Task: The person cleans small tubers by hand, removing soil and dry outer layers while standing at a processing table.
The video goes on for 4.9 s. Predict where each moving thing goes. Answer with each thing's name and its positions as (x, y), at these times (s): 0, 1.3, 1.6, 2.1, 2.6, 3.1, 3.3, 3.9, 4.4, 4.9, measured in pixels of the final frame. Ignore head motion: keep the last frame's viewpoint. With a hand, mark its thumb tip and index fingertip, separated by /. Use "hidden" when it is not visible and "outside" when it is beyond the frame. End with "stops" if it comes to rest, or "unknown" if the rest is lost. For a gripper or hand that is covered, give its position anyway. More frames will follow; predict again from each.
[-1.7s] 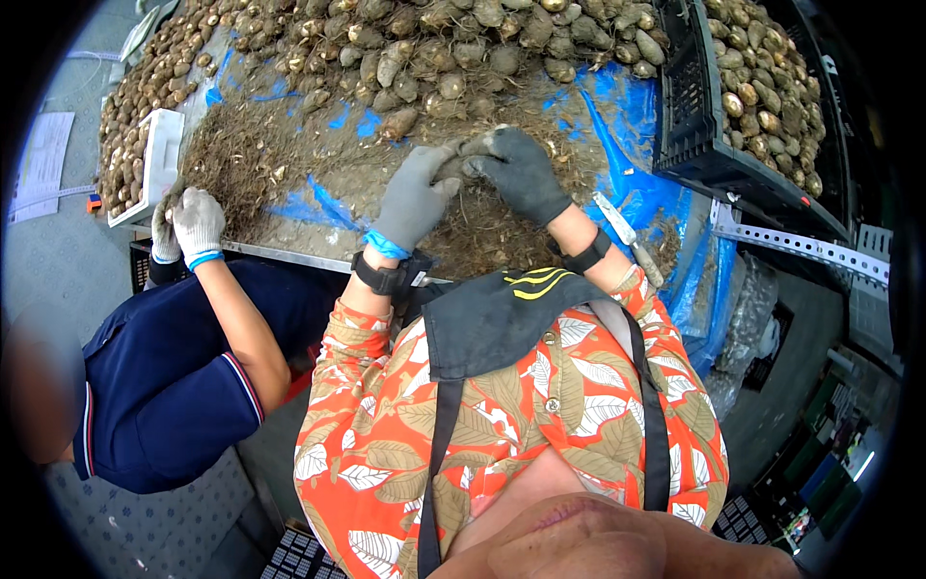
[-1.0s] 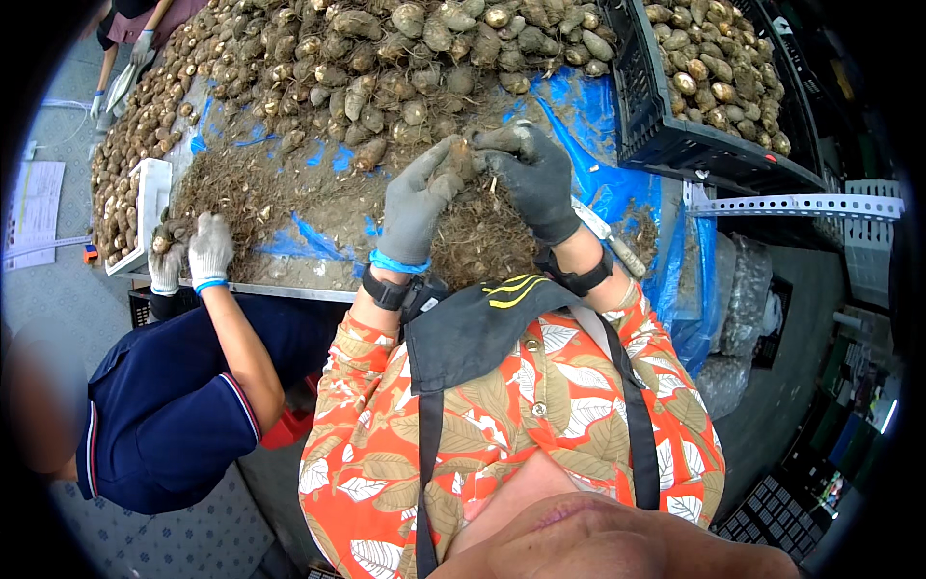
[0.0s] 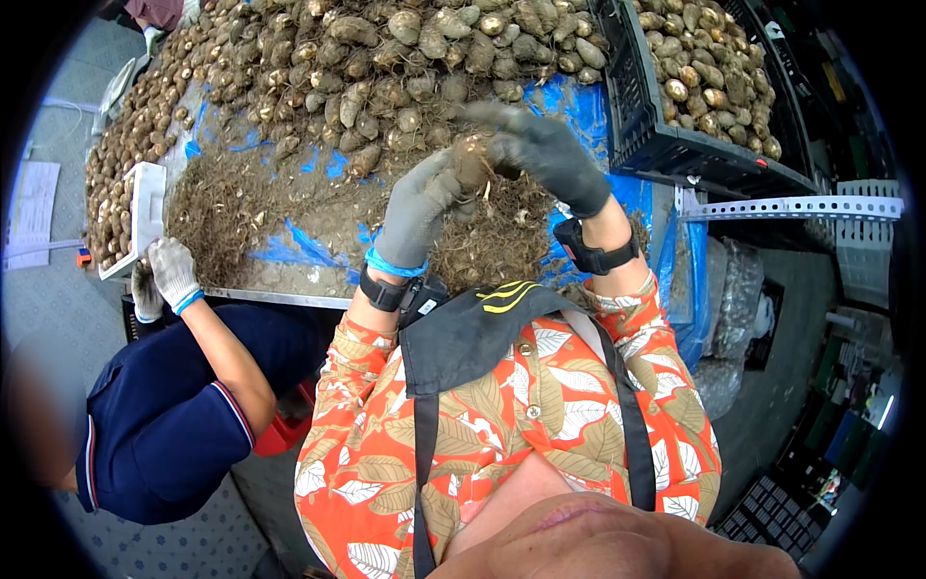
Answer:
brown oval taro tuber with pale tip: (470, 162) (490, 149) (475, 177) (468, 189) (480, 165) (476, 165) (472, 166) (465, 167) (456, 179) (458, 211)
left hand: (452, 177)/(462, 150) (481, 166)/(474, 116) (472, 165)/(494, 156) (456, 162)/(478, 159) (453, 177)/(450, 153) (449, 178)/(447, 145) (448, 179)/(446, 147) (439, 175)/(436, 161) (411, 174)/(426, 147) (456, 196)/(466, 186)
right hand: (502, 148)/(473, 122) (466, 180)/(461, 156) (456, 228)/(448, 191) (482, 231)/(447, 200) (463, 193)/(476, 167) (457, 197)/(457, 168) (464, 189)/(474, 157) (457, 181)/(462, 157) (448, 218)/(440, 179) (440, 254)/(421, 218)

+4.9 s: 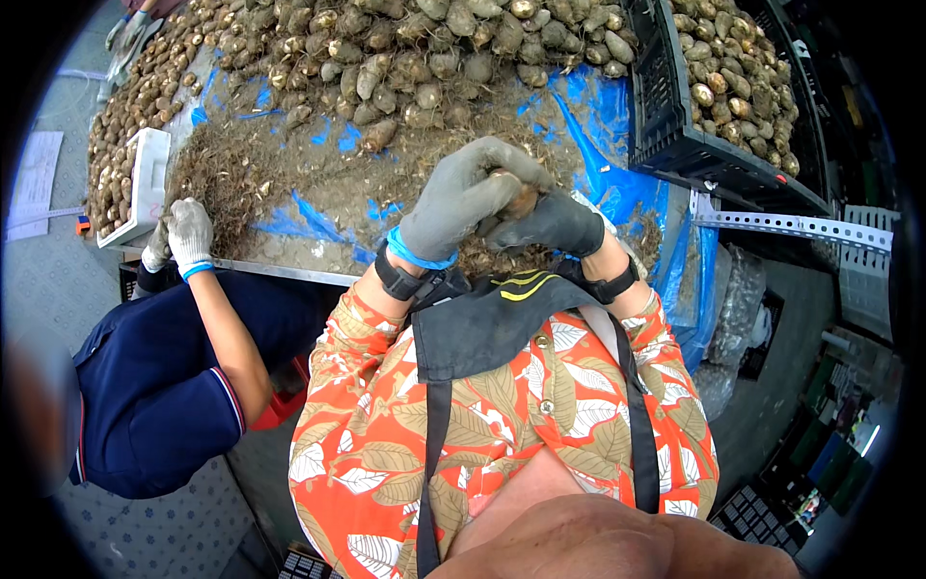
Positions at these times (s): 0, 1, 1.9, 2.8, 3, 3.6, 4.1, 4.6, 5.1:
brown oval taro tuber with pale tip: (515, 195) (501, 211) (520, 143) (551, 135) (541, 148) (568, 154) (573, 137) (560, 133) (569, 134)
left hand: (520, 179)/(527, 170) (524, 179)/(549, 171) (528, 153)/(532, 126) (544, 159)/(533, 100) (557, 158)/(526, 87) (565, 173)/(533, 85) (571, 157)/(554, 108) (556, 149)/(542, 101) (581, 152)/(567, 113)
right hand: (490, 241)/(469, 199) (495, 234)/(484, 200) (548, 143)/(536, 116) (597, 118)/(573, 114) (565, 123)/(552, 115) (579, 128)/(567, 125) (597, 120)/(585, 108) (606, 151)/(594, 140) (599, 143)/(592, 115)

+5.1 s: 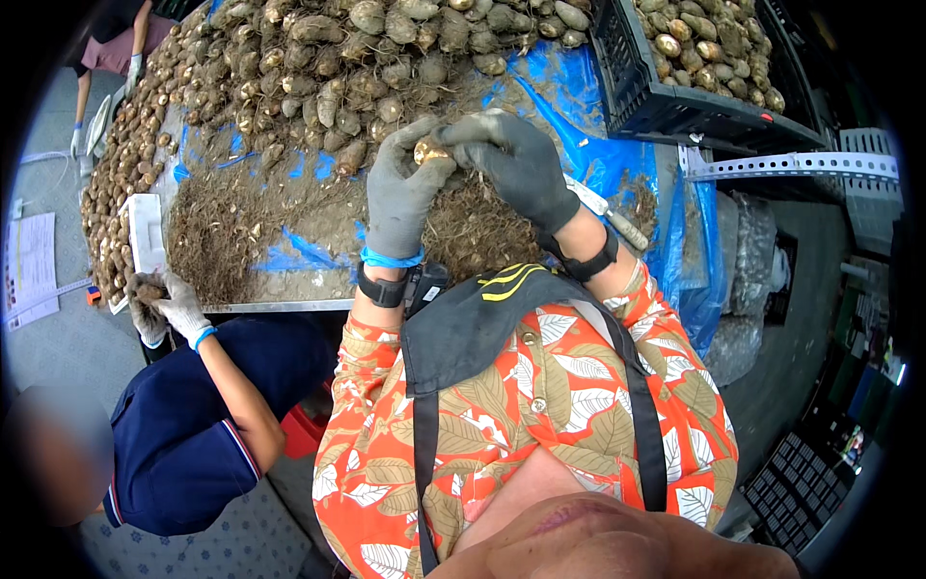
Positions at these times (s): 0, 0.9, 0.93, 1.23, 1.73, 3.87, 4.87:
brown oval taro tuber with pale tip: (435, 152) (402, 175) (403, 175) (431, 160) (441, 153) (438, 180) (442, 179)
left hand: (453, 166)/(435, 127) (401, 193)/(397, 144) (403, 192)/(399, 143) (440, 174)/(428, 131) (444, 162)/(438, 128) (417, 201)/(426, 152) (439, 201)/(426, 146)
right hand: (467, 151)/(454, 123) (429, 173)/(410, 153) (430, 174)/(411, 151) (469, 140)/(455, 128) (471, 160)/(462, 144) (454, 195)/(434, 156) (508, 119)/(504, 123)

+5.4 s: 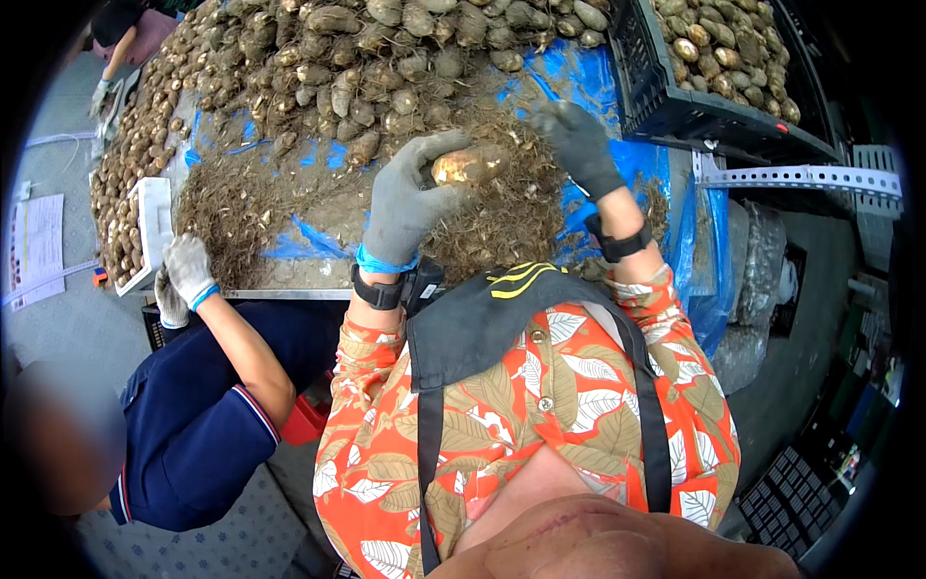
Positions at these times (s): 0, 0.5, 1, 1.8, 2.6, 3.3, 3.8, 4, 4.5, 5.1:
brown oval taro tuber with pale tip: (469, 166) (141, 182) hidden hidden hidden hidden hidden hidden hidden hidden
reddish-brown hairy taro tuber: (363, 148) (363, 148) (375, 149) (445, 160) (468, 152) (450, 150) (515, 105) (471, 143) (455, 150) (433, 123)
left hand: (469, 184)/(459, 141) (141, 208)/(146, 187) (323, 148)/(322, 142) (456, 181)/(422, 121) (478, 165)/(440, 108) (439, 153)/(429, 102) (453, 175)/(444, 128) (447, 172)/(436, 114) (454, 161)/(444, 118) (426, 133)/(421, 95)
right hand: (540, 123)/(532, 119) (497, 186)/(495, 179) (500, 143)/(492, 130) (469, 133)/(451, 126) (514, 141)/(507, 134) (483, 168)/(472, 152) (505, 145)/(484, 132) (488, 167)/(462, 150) (496, 176)/(484, 170) (531, 190)/(510, 183)

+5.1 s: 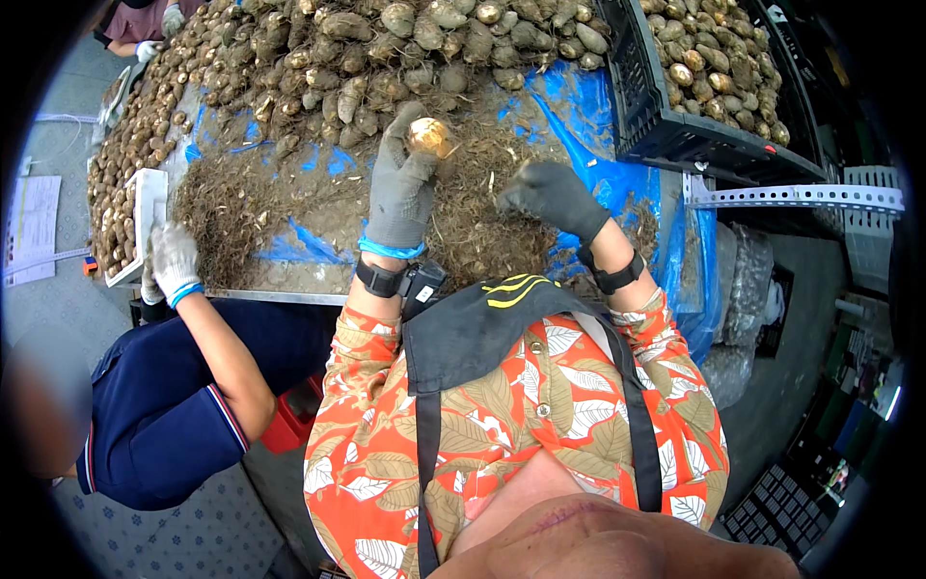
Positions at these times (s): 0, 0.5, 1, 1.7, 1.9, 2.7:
reddish-brown hairy taro tuber: (431, 139) (410, 147) (441, 161) (459, 139) (456, 139) (499, 163)
left hand: (426, 148)/(421, 113) (397, 161)/(395, 119) (424, 175)/(424, 128) (455, 161)/(444, 119) (462, 163)/(452, 124) (499, 185)/(460, 112)
right hand: (516, 200)/(498, 194) (475, 207)/(471, 194) (521, 128)/(508, 112) (476, 159)/(467, 125) (475, 159)/(468, 126) (511, 120)/(496, 118)

